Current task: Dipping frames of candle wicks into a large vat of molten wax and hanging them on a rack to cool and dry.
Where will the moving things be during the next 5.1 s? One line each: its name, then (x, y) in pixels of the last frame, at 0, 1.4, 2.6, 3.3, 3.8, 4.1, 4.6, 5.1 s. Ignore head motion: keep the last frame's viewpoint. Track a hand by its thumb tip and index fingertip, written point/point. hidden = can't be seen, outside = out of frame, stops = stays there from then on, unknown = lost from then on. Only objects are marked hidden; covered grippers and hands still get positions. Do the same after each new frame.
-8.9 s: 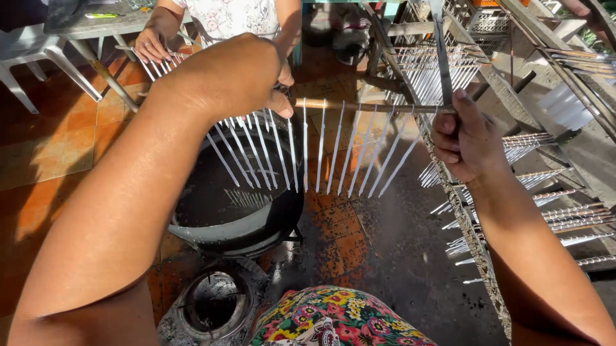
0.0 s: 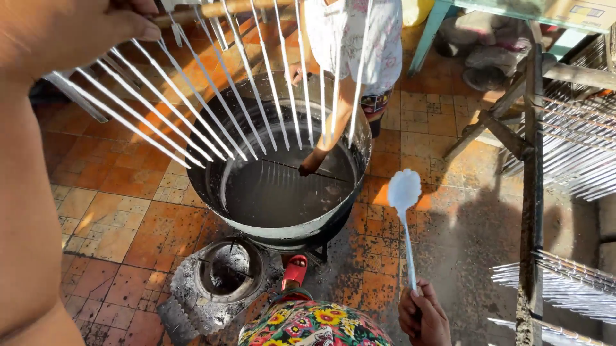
wooden stick with hanging white candles: hidden (279, 167) (297, 172) (289, 171) (274, 161) (259, 153) (247, 138) (236, 134)
wax-coated long metal spoon: (406, 226) (394, 222) (367, 239) (374, 231) (379, 225) (382, 221) (384, 231) (384, 230)
right hand: (413, 289)/(411, 283) (379, 285)/(383, 286) (340, 282)/(342, 288) unknown

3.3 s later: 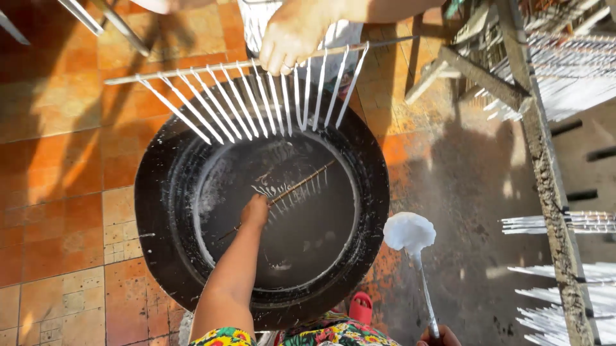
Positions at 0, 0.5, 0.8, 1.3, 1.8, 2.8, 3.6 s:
wooden stick with hanging white candles: (279, 200) (282, 227) (281, 255) (295, 299) (294, 326) outside outside
wax-coated long metal spoon: (427, 267) (436, 266) (443, 264) (448, 274) (455, 280) (349, 263) outside
left hand: (269, 206)/(266, 206) (260, 231)/(257, 239) (252, 254)/(240, 248) (250, 312)/(234, 294) outside/(214, 330) outside outside

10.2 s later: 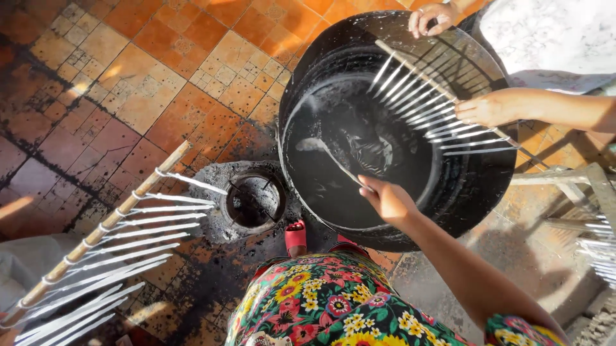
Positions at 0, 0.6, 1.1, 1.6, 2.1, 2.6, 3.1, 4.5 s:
wooden stick with hanging white candles: hidden hidden (123, 186) (401, 256) (470, 259) (434, 174) (465, 179) (359, 173)
wax-coated long metal spoon: (337, 163) (363, 224) (401, 261) outside outside outside outside outside
right hand: (361, 190)/(359, 179) (385, 291)/(385, 274) (408, 336)/(391, 316) outside outside outside outside outside

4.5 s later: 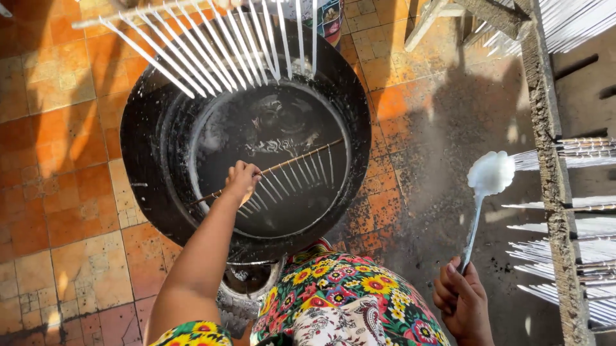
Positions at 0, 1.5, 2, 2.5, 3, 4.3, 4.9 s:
wooden stick with hanging white candles: (274, 181) (278, 152) (264, 158) (255, 187) (240, 208) (206, 194) (234, 192)
wax-coated long metal spoon: (479, 202) (504, 223) (493, 140) (519, 2) outside outside outside
left hand: (259, 175)/(259, 174) (264, 157)/(264, 159) (244, 157)/(243, 154) (212, 169)/(210, 158) (180, 209)/(184, 186) (351, 134)/(346, 125) (335, 135)/(315, 103)
right hand: (451, 267)/(453, 267) (454, 278)/(456, 281) (448, 195)/(444, 194) (452, 84)/(430, 97) (457, 66)/(434, 81) (480, 61)/(460, 78) (486, 51)/(485, 72)

